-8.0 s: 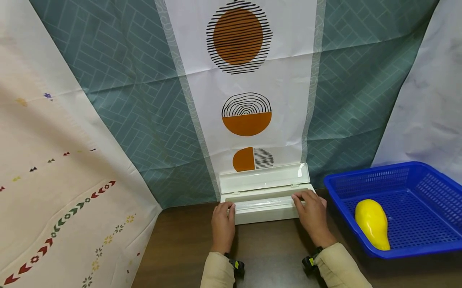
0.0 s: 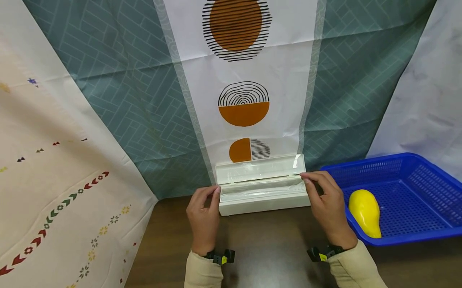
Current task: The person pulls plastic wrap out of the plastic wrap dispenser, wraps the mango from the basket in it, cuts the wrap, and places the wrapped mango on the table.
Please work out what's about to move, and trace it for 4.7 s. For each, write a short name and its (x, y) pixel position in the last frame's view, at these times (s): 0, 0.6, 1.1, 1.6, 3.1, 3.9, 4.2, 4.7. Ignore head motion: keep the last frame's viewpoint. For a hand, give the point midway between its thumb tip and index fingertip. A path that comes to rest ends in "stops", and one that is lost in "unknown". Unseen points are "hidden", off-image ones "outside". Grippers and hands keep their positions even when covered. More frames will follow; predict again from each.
clear plastic wrap sheet: (261, 187) (261, 187) (260, 192) (263, 200) (270, 227) (271, 232) (271, 235) (271, 237)
left hand: (218, 189) (216, 190) (215, 199) (217, 211) (224, 254) (232, 268) (234, 271) (235, 273)
right hand: (302, 179) (303, 179) (304, 183) (309, 196) (315, 253) (307, 267) (306, 272) (307, 273)

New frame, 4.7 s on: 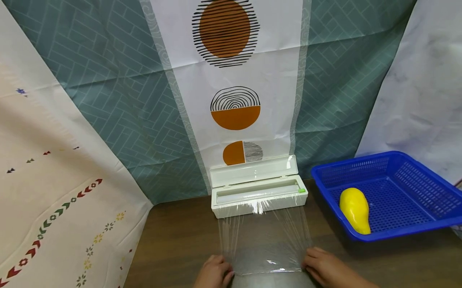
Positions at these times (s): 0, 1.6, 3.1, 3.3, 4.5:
right hand: (301, 271) (304, 277) (315, 265) (323, 247) (350, 211)

